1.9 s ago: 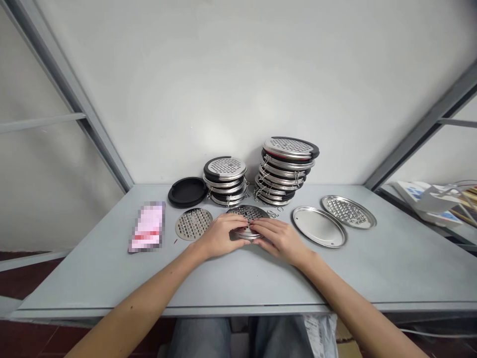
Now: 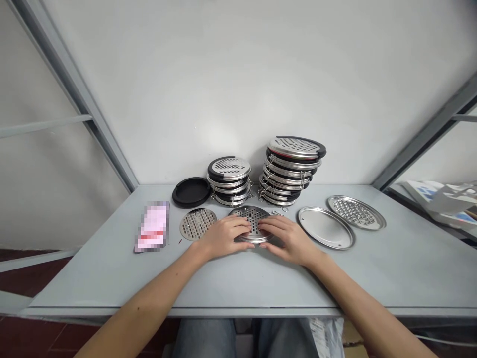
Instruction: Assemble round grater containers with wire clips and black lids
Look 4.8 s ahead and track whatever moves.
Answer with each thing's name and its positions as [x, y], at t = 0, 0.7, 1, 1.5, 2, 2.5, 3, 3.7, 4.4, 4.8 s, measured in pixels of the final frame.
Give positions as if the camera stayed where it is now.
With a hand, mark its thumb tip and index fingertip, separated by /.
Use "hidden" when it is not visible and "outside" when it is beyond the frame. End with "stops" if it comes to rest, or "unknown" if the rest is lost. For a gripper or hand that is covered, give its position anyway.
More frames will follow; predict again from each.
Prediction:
perforated steel lid with rim: [250, 222] [253, 222] [254, 221] [256, 221] [256, 221] [258, 220] [262, 221] [261, 221] [259, 229] [259, 228]
round steel base tray: [250, 229] [254, 229] [255, 228] [256, 228] [256, 228] [258, 227] [263, 228] [262, 227] [260, 235] [260, 237]
left hand: [254, 246]/[252, 236] [255, 250]/[253, 228] [257, 243]/[255, 224] [259, 241]/[255, 221] [258, 241]/[255, 225] [253, 234]/[254, 220] [256, 240]/[257, 222] [256, 239]/[256, 221] [254, 263]/[253, 215] [257, 257]/[250, 213]
right hand: [262, 245]/[257, 228] [263, 247]/[257, 233] [266, 241]/[258, 227] [265, 239]/[258, 226] [264, 239]/[257, 228] [272, 233]/[264, 223] [265, 239]/[259, 226] [265, 237]/[257, 226] [272, 221]/[270, 209] [270, 221]/[267, 211]

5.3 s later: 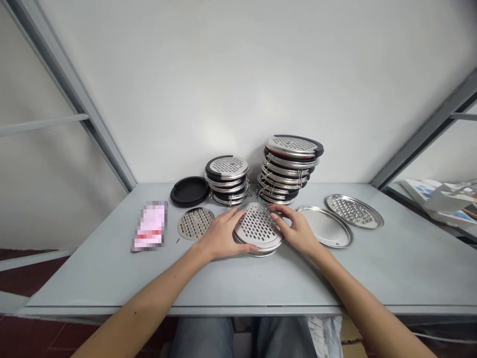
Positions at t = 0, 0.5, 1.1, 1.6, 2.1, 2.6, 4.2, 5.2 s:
perforated steel lid with rim: [258, 225] [258, 221] [260, 219] [260, 214] [257, 210] [258, 215] hidden [328, 200]
perforated steel lid with rim: [354, 211] [354, 211] [354, 211] [354, 211] [354, 211] [354, 211] [354, 211] [331, 202]
left hand: [255, 253]/[248, 210] [254, 239]/[247, 209] [243, 218]/[247, 215] [228, 210]/[245, 211] [232, 208]/[233, 221] [234, 211]/[236, 224] [244, 224]/[250, 223] [249, 235]/[250, 223]
right hand: [273, 215]/[269, 209] [275, 240]/[268, 204] [280, 220]/[270, 213] [280, 217]/[275, 211] [278, 215]/[276, 207] [287, 210]/[282, 205] unknown

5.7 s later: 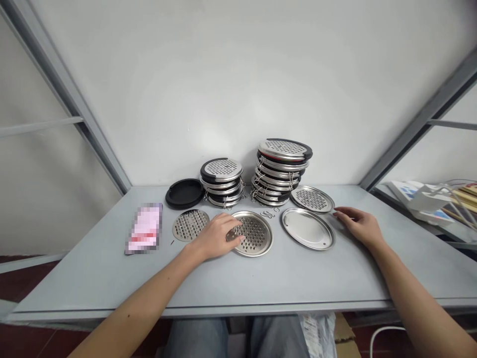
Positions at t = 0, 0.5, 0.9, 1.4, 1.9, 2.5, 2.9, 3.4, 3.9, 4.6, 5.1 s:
left hand: [243, 237]/[244, 225] [238, 242]/[238, 215] [233, 227]/[234, 220] [231, 224]/[233, 224] [225, 223]/[232, 223] [226, 227]/[232, 223] [226, 226]/[232, 223] [229, 227]/[236, 219] [229, 225]/[237, 221] [224, 227]/[230, 228] [226, 227]/[231, 226]
right hand: [336, 214]/[335, 211] [311, 204]/[307, 204] [254, 208]/[250, 209] [249, 210]/[241, 213] [246, 213]/[235, 217] [242, 217]/[232, 222] [241, 217]/[233, 222] [240, 219]/[233, 223] stops

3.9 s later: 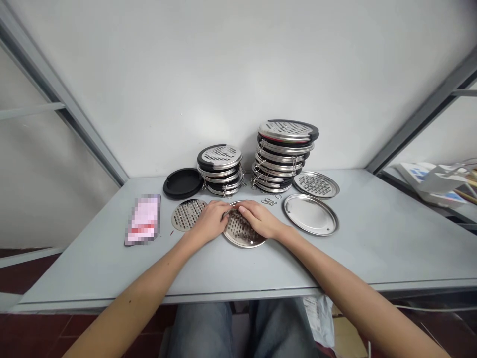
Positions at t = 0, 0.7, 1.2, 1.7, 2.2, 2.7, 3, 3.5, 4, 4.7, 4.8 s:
left hand: [228, 214]/[237, 210] [224, 216]/[230, 217] [226, 215]/[230, 215] [227, 215]/[236, 208] [227, 218]/[234, 210] [228, 220]/[235, 203] [229, 219]/[236, 208] [228, 219]/[236, 209] [228, 220]/[236, 210] [226, 220]/[235, 213] [226, 220]/[234, 214]

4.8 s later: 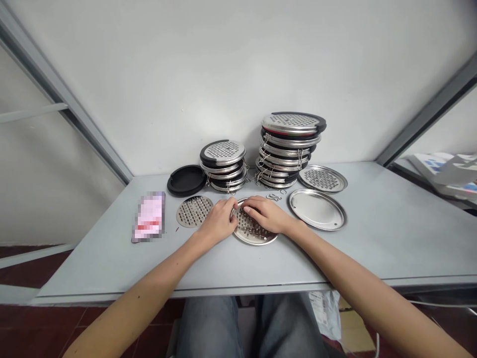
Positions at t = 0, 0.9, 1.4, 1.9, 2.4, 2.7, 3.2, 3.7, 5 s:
left hand: [231, 216]/[239, 210] [233, 215]/[240, 208] [233, 215]/[243, 209] [231, 215]/[244, 210] [238, 210]/[240, 201] [250, 224]/[244, 200] [251, 250]/[247, 200] [252, 252]/[251, 201] [253, 247]/[244, 192]
right hand: [245, 209]/[239, 210] [246, 209]/[239, 210] [245, 209]/[240, 211] [245, 209]/[239, 211] [251, 201]/[246, 200] [257, 198]/[252, 197] [254, 202]/[252, 203] [255, 203]/[253, 205] [256, 199]/[254, 201]

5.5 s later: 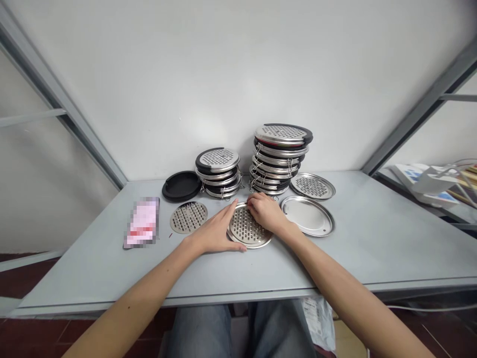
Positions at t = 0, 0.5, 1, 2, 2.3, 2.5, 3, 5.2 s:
flat perforated grater disc: [250, 225] [250, 223] [251, 219] [246, 207] [243, 208] [240, 209] [239, 212] [288, 205]
left hand: [246, 252]/[238, 198] [248, 253]/[238, 198] [246, 247]/[238, 198] [244, 234]/[234, 190] [243, 234]/[233, 190] [243, 234]/[231, 189] [242, 237]/[233, 189] [245, 240]/[242, 201]
right hand: [248, 205]/[248, 207] [247, 203]/[247, 205] [253, 200]/[252, 202] [257, 192]/[259, 186] [253, 194]/[255, 189] [252, 194]/[253, 189] [251, 196]/[250, 189] [298, 188]/[295, 192]

